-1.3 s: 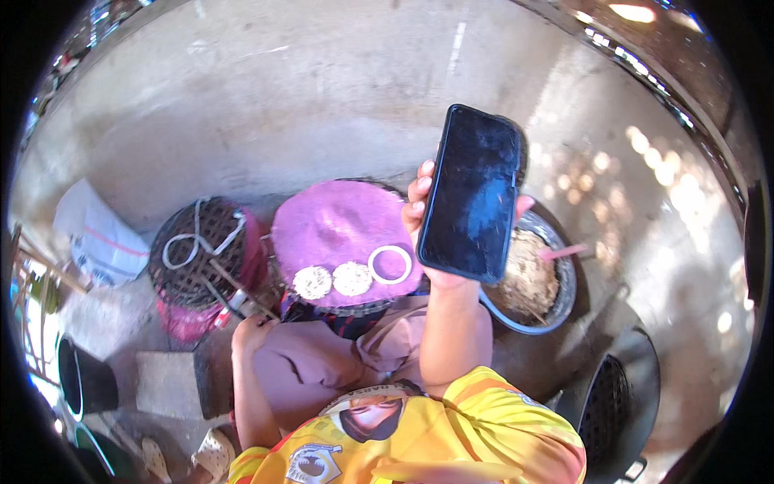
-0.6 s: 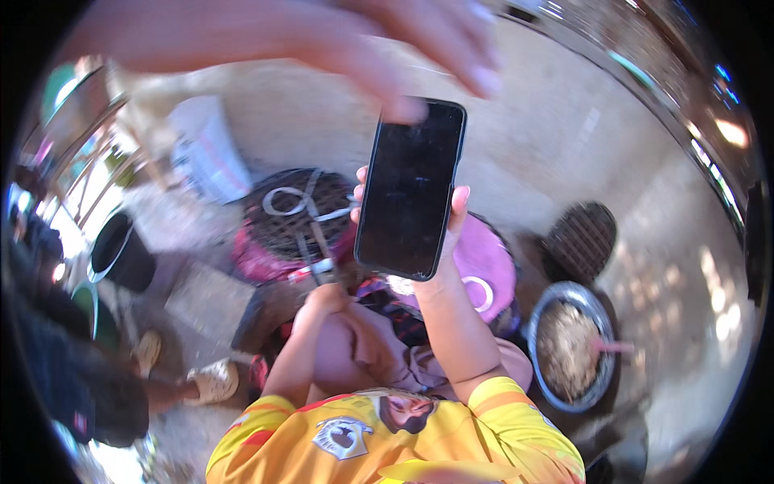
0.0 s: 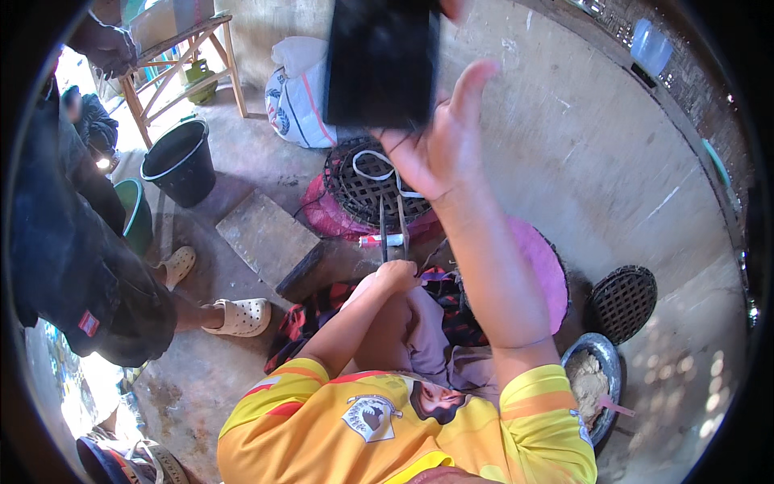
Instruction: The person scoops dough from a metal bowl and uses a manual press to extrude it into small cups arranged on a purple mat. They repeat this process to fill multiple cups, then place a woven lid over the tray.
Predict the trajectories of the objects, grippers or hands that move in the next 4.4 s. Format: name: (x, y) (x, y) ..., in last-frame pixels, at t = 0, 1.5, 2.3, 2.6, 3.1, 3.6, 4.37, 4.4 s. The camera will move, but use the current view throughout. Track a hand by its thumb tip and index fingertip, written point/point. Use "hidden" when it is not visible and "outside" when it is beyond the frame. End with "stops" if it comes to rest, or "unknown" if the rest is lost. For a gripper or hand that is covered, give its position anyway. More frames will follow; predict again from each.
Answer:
dark press handle with red can barrel: (382, 236) (579, 356) (607, 356) (607, 349) (595, 309) (573, 264) (515, 276) (514, 276)
wooden press handle with white plunger: (404, 232) (574, 391) (590, 391) (592, 384) (594, 355) (602, 292) (540, 277) (539, 277)
woven tray with purple mat: (532, 276) (532, 276) (509, 276) (504, 281) (506, 280) (510, 275) stops
left hand: (422, 280)/(411, 275) (507, 356)/(521, 335) (465, 304)/(442, 281) (454, 294)/(438, 267) (459, 237)/(448, 217) (534, 292)/(577, 355) (526, 298)/(553, 305) (525, 298)/(552, 304)
right hand: (500, 68)/(389, 42) (598, 398)/(632, 357) (603, 401)/(638, 391) (598, 398)/(640, 385) (613, 366)/(653, 323) (638, 243)/(610, 198) (527, 237)/(525, 241) (525, 237)/(524, 242)

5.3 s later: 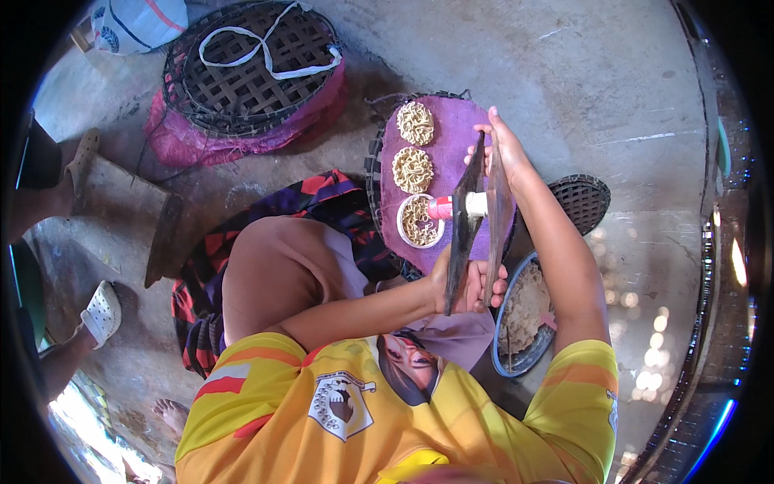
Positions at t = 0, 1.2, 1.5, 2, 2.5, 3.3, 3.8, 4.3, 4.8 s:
dark press handle with red can barrel: (460, 208) (461, 231) (370, 173) (259, 140) (275, 127) (275, 127) (275, 125) (422, 222) (560, 364)
wooden press handle with white plunger: (496, 203) (495, 215) (400, 133) (279, 98) (303, 102) (306, 102) (307, 105) (449, 238) (547, 385)
white ring mold: (421, 220) (421, 220) (418, 221) (416, 218) (416, 218) (419, 217) (459, 237) (387, 190) (387, 190)
left hand: (464, 233)/(502, 273) (479, 264)/(485, 302) (392, 219)/(406, 238) (292, 175)/(307, 179) (297, 170)/(322, 190) (299, 167)/(322, 191) (301, 168)/(324, 194) (407, 241)/(412, 301) (396, 256)/(387, 237)
right hand: (495, 104)/(474, 126) (484, 187)/(451, 178) (432, 216)/(436, 181) (414, 252)/(446, 216) (406, 263)/(439, 224) (412, 244)/(459, 184) (449, 257)/(500, 211) (539, 292)/(532, 224) (582, 395)/(609, 369)

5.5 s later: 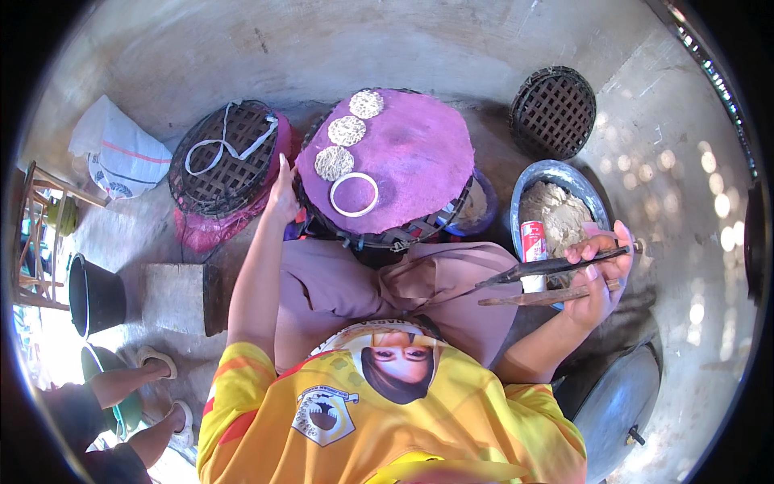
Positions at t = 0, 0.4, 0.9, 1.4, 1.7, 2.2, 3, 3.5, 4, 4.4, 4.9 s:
dark press handle with red can barrel: (535, 265) (503, 253) (408, 171) (346, 171) (344, 175) (338, 161) (319, 168) (377, 161) (421, 223) (362, 207) (352, 287)
wooden press handle with white plunger: (538, 296) (515, 285) (463, 186) (352, 150) (349, 154) (345, 144) (317, 142) (399, 149) (429, 247) (353, 201) (413, 268)
left hand: (282, 155)/(309, 164) (286, 121)/(307, 143) (368, 209)/(456, 231) (364, 178)/(376, 189) (361, 183)/(371, 191) (359, 171)/(370, 184) (348, 179)/(348, 200) (382, 192)/(389, 238) (411, 245)/(413, 216) (367, 204)/(361, 173) (374, 293)/(383, 260)
right hand: (591, 270)/(618, 221) (560, 248)/(584, 188) (439, 50)/(391, 26) (325, 120)/(330, 120) (321, 129)/(328, 127) (305, 110)/(312, 108) (371, 117)/(351, 143) (444, 78)/(398, 84) (439, 181)/(425, 175) (411, 250)/(440, 187) (444, 280)/(459, 238)

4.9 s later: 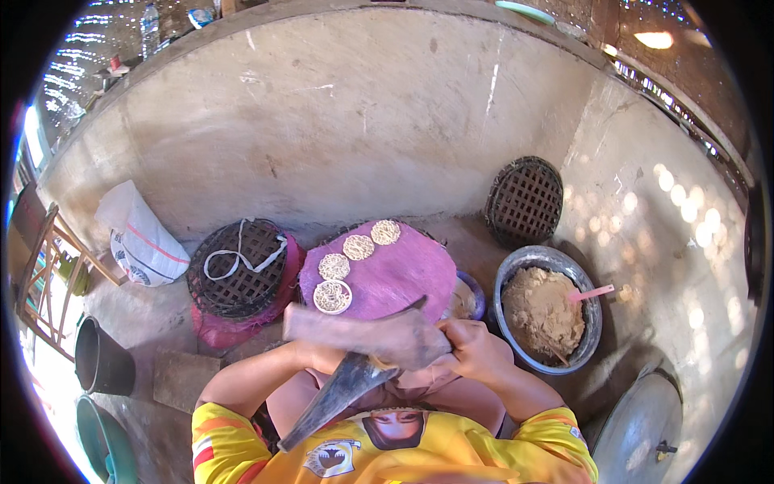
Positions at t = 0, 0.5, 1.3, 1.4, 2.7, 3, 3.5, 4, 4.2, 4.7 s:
dark press handle with red can barrel: (358, 369) (398, 269) (529, 250) (541, 239) (542, 266) (532, 256) (544, 264) (548, 262) (546, 265) (550, 254)
wooden press handle with white plunger: (397, 339) (459, 330) (554, 232) stops
brown wooden spatula: (556, 352) (556, 352) (583, 342) (570, 337) (583, 275) (599, 291) (588, 285) (572, 296) stops
left hand: (376, 372)/(382, 348) (423, 294)/(429, 271) (540, 279)/(537, 269) (551, 267)/(549, 258) (539, 255)/(543, 251) (536, 249)/(538, 241) (540, 257)/(545, 249) (552, 253)/(556, 238) (549, 257)/(551, 245) (560, 256)/(560, 249)
right hand: (430, 357)/(439, 325) (470, 353)/(464, 352) (584, 360)/(582, 352) (568, 356)/(570, 346) (586, 295)/(588, 286) (599, 308)/(600, 305) (591, 303)/(594, 297) (569, 308)/(573, 307) (565, 304)/(569, 303) (572, 306)/(576, 305)

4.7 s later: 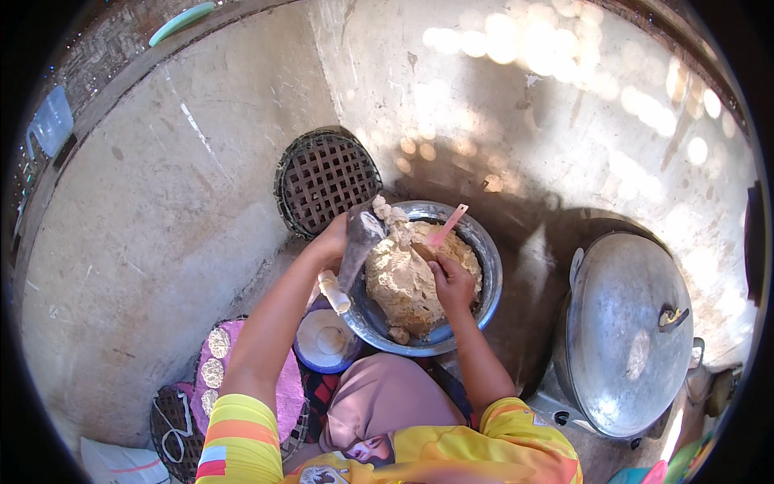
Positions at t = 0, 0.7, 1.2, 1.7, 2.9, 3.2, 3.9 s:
dark press handle with red can barrel: (362, 236) (244, 267) (215, 403) (245, 444) (221, 410) (224, 409) (228, 414)
wooden press handle with white plunger: (330, 288) (337, 339) (269, 386) (230, 463) (207, 387) (209, 388) (216, 397)
brown wooden spatula: (424, 253) (458, 289) stops
left hand: (373, 230)/(372, 219) (275, 286)/(286, 278) (229, 413)/(207, 398) (254, 454)/(237, 441) (223, 419)/(225, 409) (226, 417)/(226, 413) (239, 421)/(245, 422)
right hand: (431, 265)/(437, 258) (357, 310)/(337, 308) (242, 354)/(235, 331) (227, 454)/(190, 419) (175, 371)/(192, 367) (180, 372)/(193, 370) (180, 378)/(193, 379)

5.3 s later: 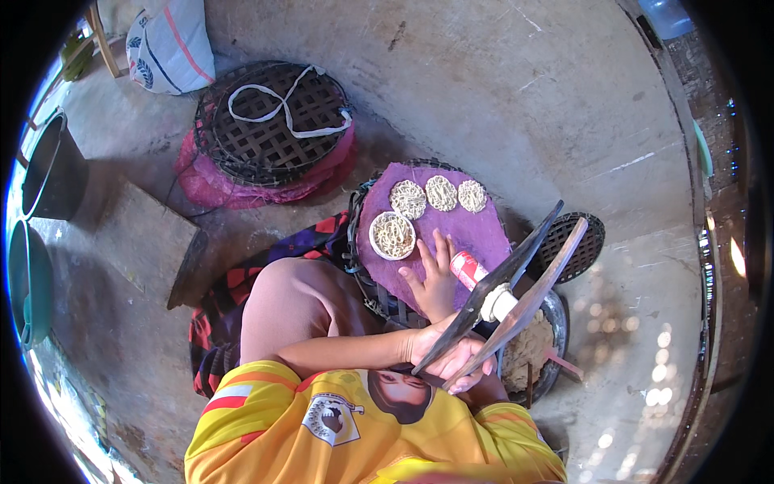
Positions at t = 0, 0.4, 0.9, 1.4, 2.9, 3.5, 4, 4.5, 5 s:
dark press handle with red can barrel: (486, 288) (489, 294) (489, 298) (489, 299) (445, 287) (430, 274) (452, 277) (444, 282) (436, 286)
wooden press handle with white plunger: (520, 312) (519, 319) (521, 324) (520, 324) (475, 290) (458, 272) (473, 276) (464, 280) (459, 266)
white ring mold: (392, 235) (392, 235) (392, 235) (391, 234) (415, 274) stops
left hand: (469, 308)/(489, 372) (469, 310)/(487, 378) (470, 314)/(487, 378) (467, 313)/(482, 377) (463, 323)/(488, 341) (451, 304)/(466, 324) (467, 309)/(471, 324) (459, 314)/(462, 333) (459, 316)/(449, 339)
right hand: (398, 272)/(417, 243) (393, 271)/(415, 237) (395, 262)/(415, 232) (374, 255)/(423, 212) (466, 213)/(459, 206) (427, 193)/(430, 199) (453, 203)/(459, 209) (440, 200)/(450, 201) (485, 247)/(436, 245)

